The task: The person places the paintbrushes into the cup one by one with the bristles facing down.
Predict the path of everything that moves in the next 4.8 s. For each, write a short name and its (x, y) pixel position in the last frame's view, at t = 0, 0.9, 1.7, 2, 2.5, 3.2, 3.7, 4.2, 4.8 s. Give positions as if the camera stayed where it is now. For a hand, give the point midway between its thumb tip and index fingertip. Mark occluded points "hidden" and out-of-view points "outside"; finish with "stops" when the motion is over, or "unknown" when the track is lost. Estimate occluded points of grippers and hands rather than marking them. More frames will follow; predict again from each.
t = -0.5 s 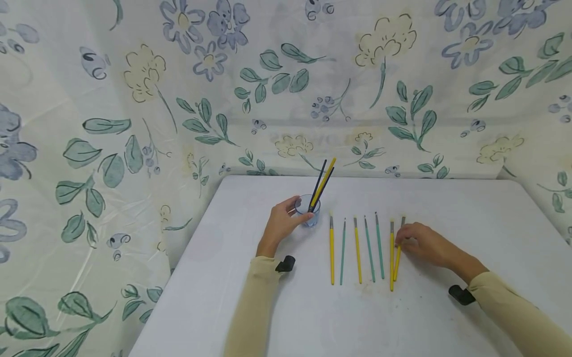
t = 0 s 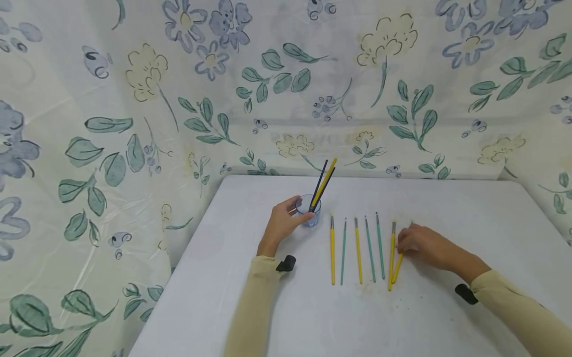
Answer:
yellow paintbrush: (402, 253) (399, 266) (400, 267) (395, 237) (392, 200) (372, 173) (341, 172) (329, 185) (324, 191)
right hand: (384, 254) (386, 261) (387, 261) (380, 240) (376, 203) (356, 175) (326, 172) (314, 183) (320, 190)

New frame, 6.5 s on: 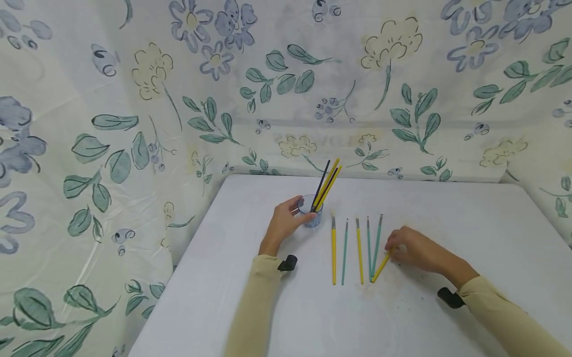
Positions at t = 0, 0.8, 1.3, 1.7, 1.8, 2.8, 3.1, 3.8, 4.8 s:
yellow flat paintbrush: (389, 255) (392, 266) (387, 272) (379, 239) (380, 231) (360, 188) (350, 179) (333, 185) (331, 190)
right hand: (371, 254) (373, 266) (373, 270) (366, 241) (366, 233) (346, 186) (336, 179) (319, 184) (330, 199)

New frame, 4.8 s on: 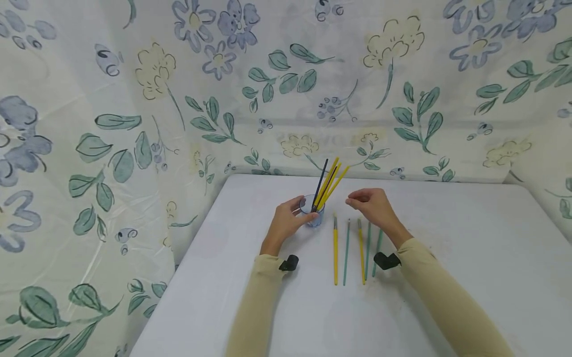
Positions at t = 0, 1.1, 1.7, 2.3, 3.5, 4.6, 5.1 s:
green paintbrush: (378, 246) (378, 246) (380, 260) (379, 254) (351, 182) (331, 191) (330, 195)
right hand: (332, 198) (360, 240) (365, 259) (365, 255) (338, 177) (316, 190) (325, 199)

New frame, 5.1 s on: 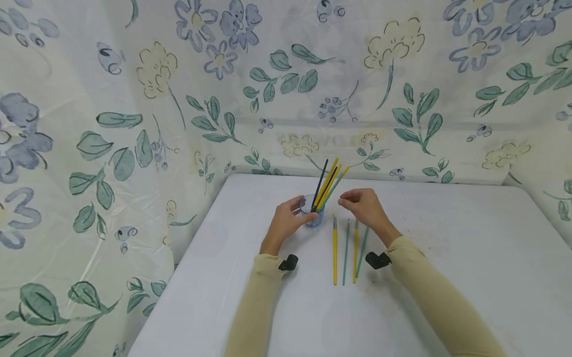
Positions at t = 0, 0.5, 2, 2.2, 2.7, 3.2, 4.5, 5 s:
green paintbrush: (363, 247) (363, 247) (367, 263) (364, 258) (356, 228) (352, 194) (331, 195) (330, 197)
right hand: (325, 199) (337, 206) (352, 260) (350, 258) (343, 231) (335, 194) (316, 198) (326, 201)

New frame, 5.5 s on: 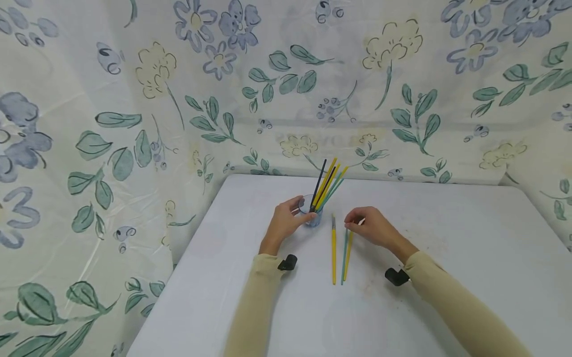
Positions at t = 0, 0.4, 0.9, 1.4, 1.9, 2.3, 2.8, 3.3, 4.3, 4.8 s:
slim yellow paintbrush: (349, 250) (350, 250) (355, 261) (351, 255) (347, 208) (343, 188) (336, 188) (331, 194) stops
right hand: (330, 224) (332, 247) (340, 260) (338, 255) (330, 210) (327, 188) (322, 186) (316, 195) (321, 228) (325, 249)

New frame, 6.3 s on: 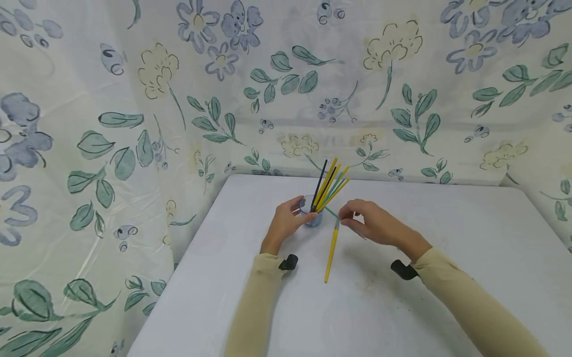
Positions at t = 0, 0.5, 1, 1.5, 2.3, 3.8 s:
green paintbrush: (342, 220) (343, 194) (336, 188) (331, 193) stops
right hand: (325, 222) (328, 193) (321, 186) (315, 192) (315, 203) (318, 253)

